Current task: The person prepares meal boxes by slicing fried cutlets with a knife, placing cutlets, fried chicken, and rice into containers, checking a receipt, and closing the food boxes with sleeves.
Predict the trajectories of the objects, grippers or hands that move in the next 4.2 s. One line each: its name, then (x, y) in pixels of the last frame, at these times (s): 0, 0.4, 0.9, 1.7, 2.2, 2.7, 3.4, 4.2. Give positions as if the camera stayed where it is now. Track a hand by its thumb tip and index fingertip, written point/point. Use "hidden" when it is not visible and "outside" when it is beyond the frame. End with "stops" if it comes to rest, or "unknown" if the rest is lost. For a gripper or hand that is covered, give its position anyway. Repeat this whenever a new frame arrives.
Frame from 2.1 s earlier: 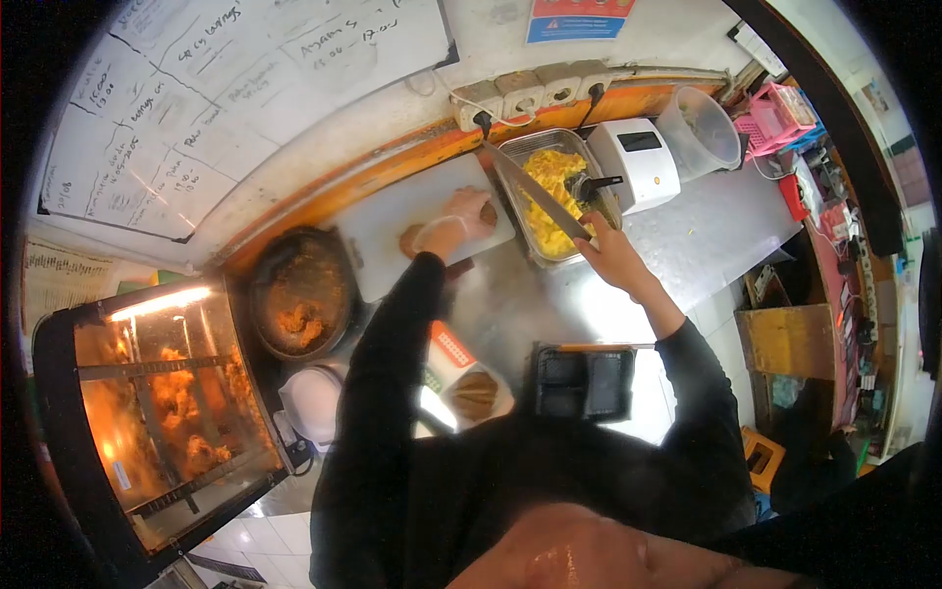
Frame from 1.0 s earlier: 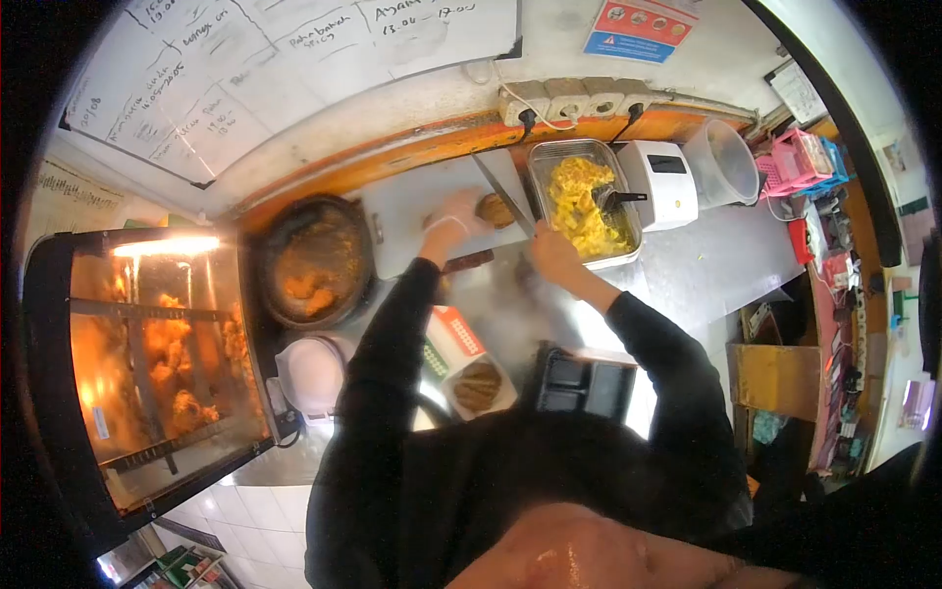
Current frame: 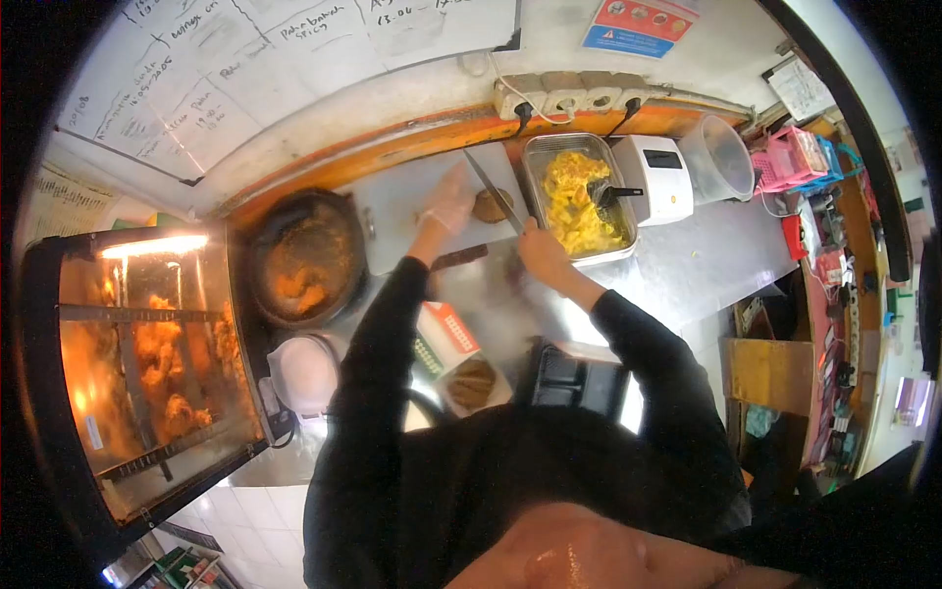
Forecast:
large kitchen knife with white handle: (497, 197) (501, 207) (500, 208) (490, 204) (487, 208) (486, 204) (509, 209) (566, 185)
left hand: (473, 200)/(465, 167) (465, 194)/(481, 168) (466, 194)/(481, 168) (454, 192)/(472, 159) (453, 203)/(470, 172) (457, 191)/(470, 160) (474, 200)/(489, 168) (480, 204)/(516, 190)
right hand: (524, 234)/(532, 232) (526, 241)/(527, 233) (519, 243)/(525, 230) (508, 238)/(510, 231) (505, 245)/(506, 235) (502, 236)/(506, 223) (526, 240)/(527, 232) (589, 227)/(594, 225)

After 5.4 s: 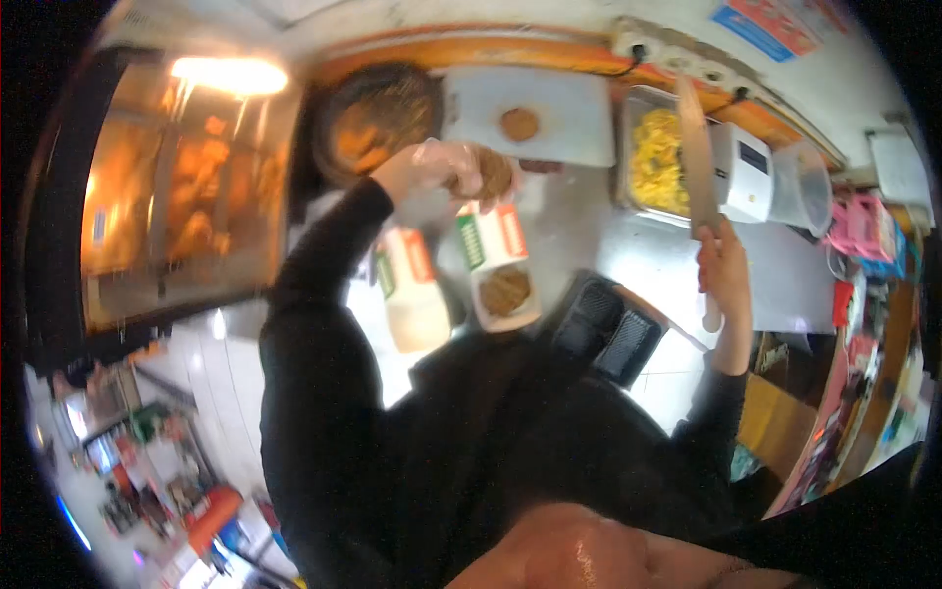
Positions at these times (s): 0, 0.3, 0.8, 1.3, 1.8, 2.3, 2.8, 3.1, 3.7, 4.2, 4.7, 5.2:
large kitchen knife with white handle: (701, 184) (666, 166) (550, 122) (540, 135) (538, 137) (534, 135) (537, 138) (531, 125) (520, 131) (540, 125) (538, 131) (564, 111)
round brown fried cutlet: (490, 175) (418, 310) stops
left hand: (475, 196)/(511, 191) (425, 330)/(420, 312) (470, 164)/(470, 148) (484, 113)/(506, 90) (485, 113)/(506, 90) (484, 111)/(504, 89) (490, 118)/(511, 95) (483, 108)/(503, 79) (477, 115)/(494, 88) (489, 105)/(509, 78) (492, 110)/(513, 85) (511, 112)/(532, 105)
right hand: (703, 229)/(702, 222) (672, 219)/(670, 216) (584, 163)/(588, 158) (558, 162)/(561, 155) (553, 162)/(558, 154) (546, 161)/(551, 153) (549, 165)/(554, 161) (547, 152)/(553, 150) (537, 162)/(540, 156) (560, 150)/(561, 142) (553, 157)/(556, 151) (577, 139)/(589, 132)

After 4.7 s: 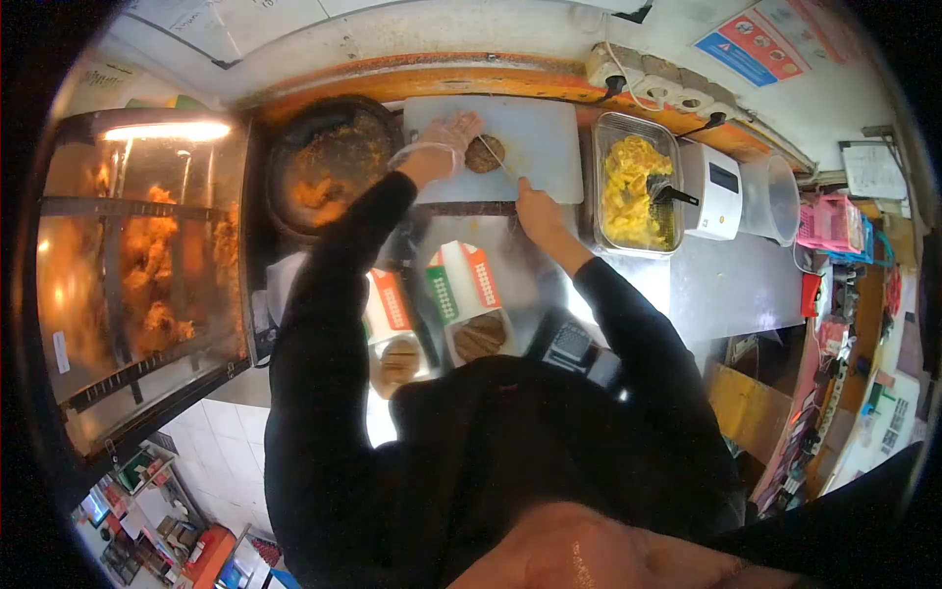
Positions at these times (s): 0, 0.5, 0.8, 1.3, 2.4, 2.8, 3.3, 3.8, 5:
large kitchen knife with white handle: (503, 165) (530, 144) (519, 156) (530, 162) stops
round brown fried cutlet: (484, 153) (490, 159) (482, 166) (519, 214) (614, 347) (612, 342) (612, 342) (612, 342) hidden
left hand: (455, 150)/(478, 121) (478, 154)/(499, 145) (478, 168)/(491, 151) (517, 248)/(526, 232) (601, 375)/(602, 371) (498, 410)/(502, 405) (255, 440)/(251, 433) (213, 441)/(207, 434) (227, 463)/(214, 460)
right hand: (522, 199)/(525, 191) (548, 180)/(560, 170) (550, 195)/(559, 174) (703, 410)/(700, 398) (607, 387)/(627, 376) (537, 430)/(540, 422) (394, 409)/(405, 408) (371, 409)/(383, 407) (403, 384)/(408, 378)

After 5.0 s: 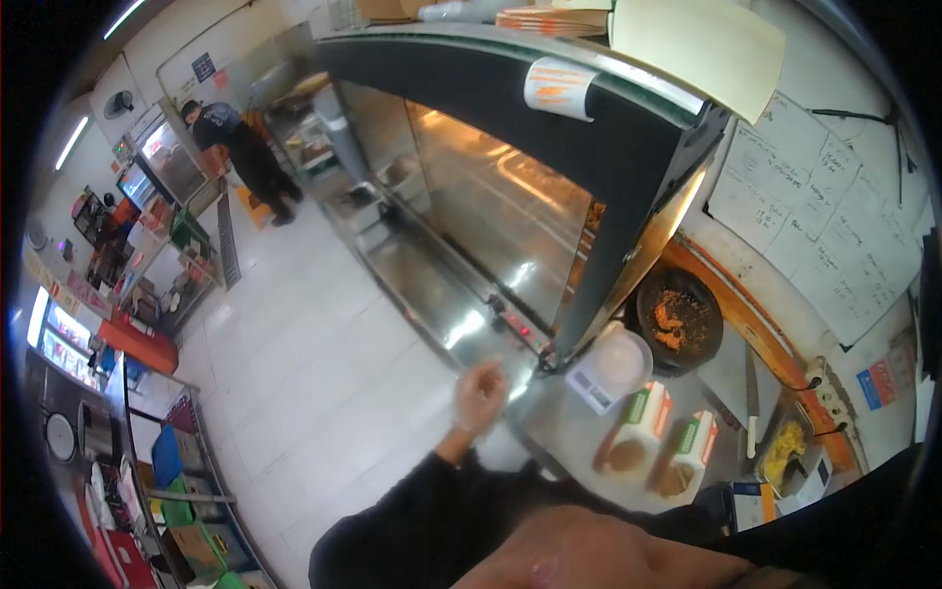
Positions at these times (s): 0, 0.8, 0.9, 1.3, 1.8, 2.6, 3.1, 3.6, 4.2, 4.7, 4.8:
white wrapped rice ball: hidden hidden hidden hidden hidden hidden hidden hidden (106, 531) (177, 585) (197, 587)
left hand: (499, 380)/(495, 365) (259, 584)/(251, 587) outside (180, 554)/(173, 557) outside unknown
right hand: (554, 479)/(558, 480) (334, 483)/(330, 481) (347, 481)/(345, 480) (332, 465)/(336, 462) (166, 511)/(163, 510) unknown

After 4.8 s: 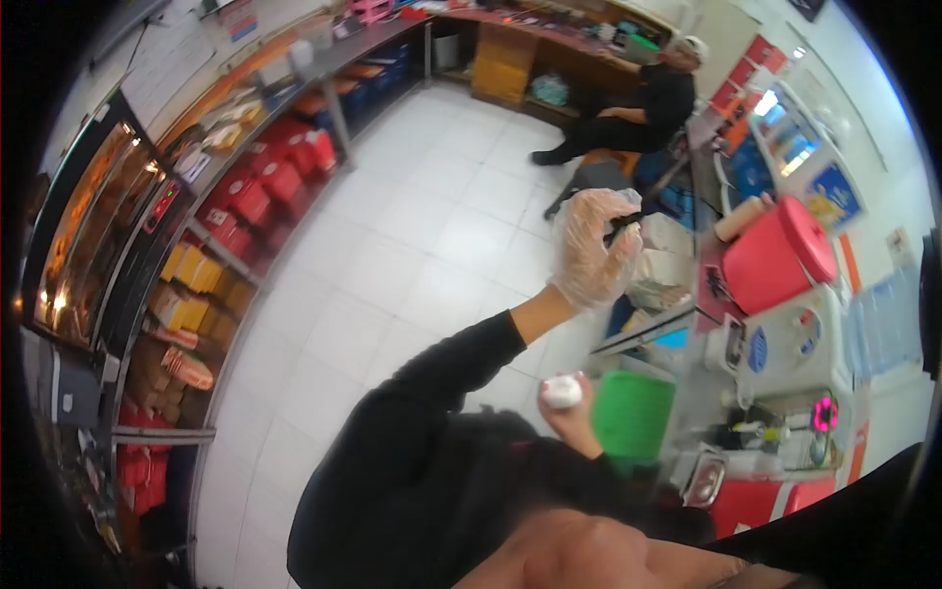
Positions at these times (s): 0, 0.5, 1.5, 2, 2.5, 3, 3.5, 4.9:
white wrapped rice ball: (561, 392) (460, 219) (276, 63) (278, 77) (262, 78) stops
left hand: (641, 236)/(636, 214) (409, 115)/(405, 107) (202, 152)/(197, 154) (198, 159)/(192, 159) (160, 174)/(156, 174) (130, 199)/(127, 205) (122, 221)/(119, 224) (121, 234)/(118, 238)
right hand: (583, 373)/(564, 373) (463, 195)/(456, 204) (276, 72)/(285, 61) (279, 79)/(283, 75) (195, 108)/(198, 102) (138, 147)/(138, 139) (122, 158)/(121, 154) (121, 167)/(118, 162)

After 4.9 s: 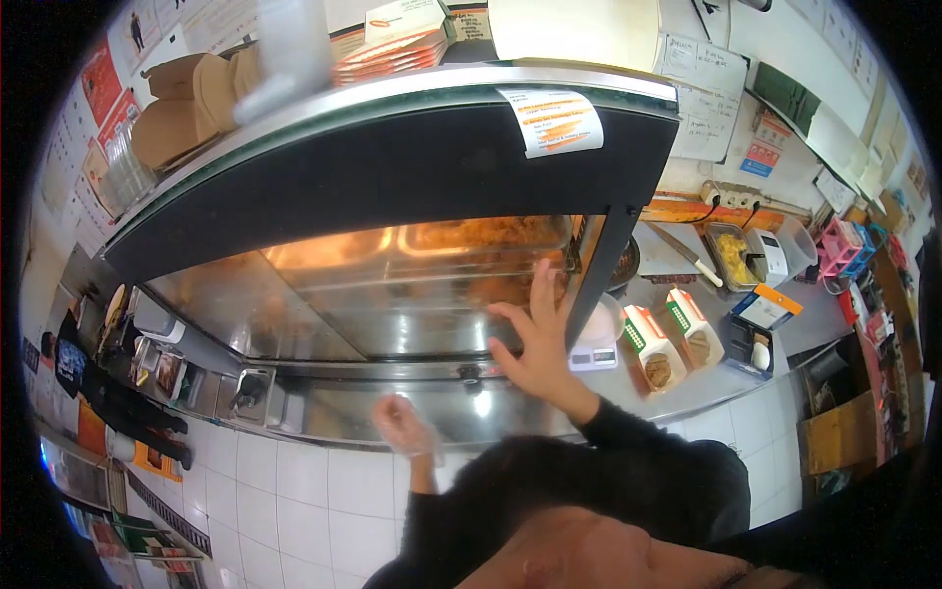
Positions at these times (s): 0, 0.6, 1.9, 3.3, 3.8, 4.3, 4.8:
sliding glass door of food warmer: (243, 309) (243, 309) (232, 312) (301, 302) (301, 302) (294, 304) (221, 304)
golden fried chicken piece: hidden hidden hidden hidden (175, 305) (190, 333) (172, 373)
left hand: (399, 400)/(391, 398) (411, 398)/(400, 394) (198, 331)/(192, 328) (200, 250)/(194, 240) (172, 296)/(167, 285) (187, 327)/(186, 305) (165, 376)/(165, 345)
right hand: (497, 341)/(497, 310) (510, 336)/(507, 321) (274, 348)/(265, 347) (419, 364)/(420, 363) (350, 353)/(345, 350) (328, 336)/(318, 339) (262, 348)/(254, 344)

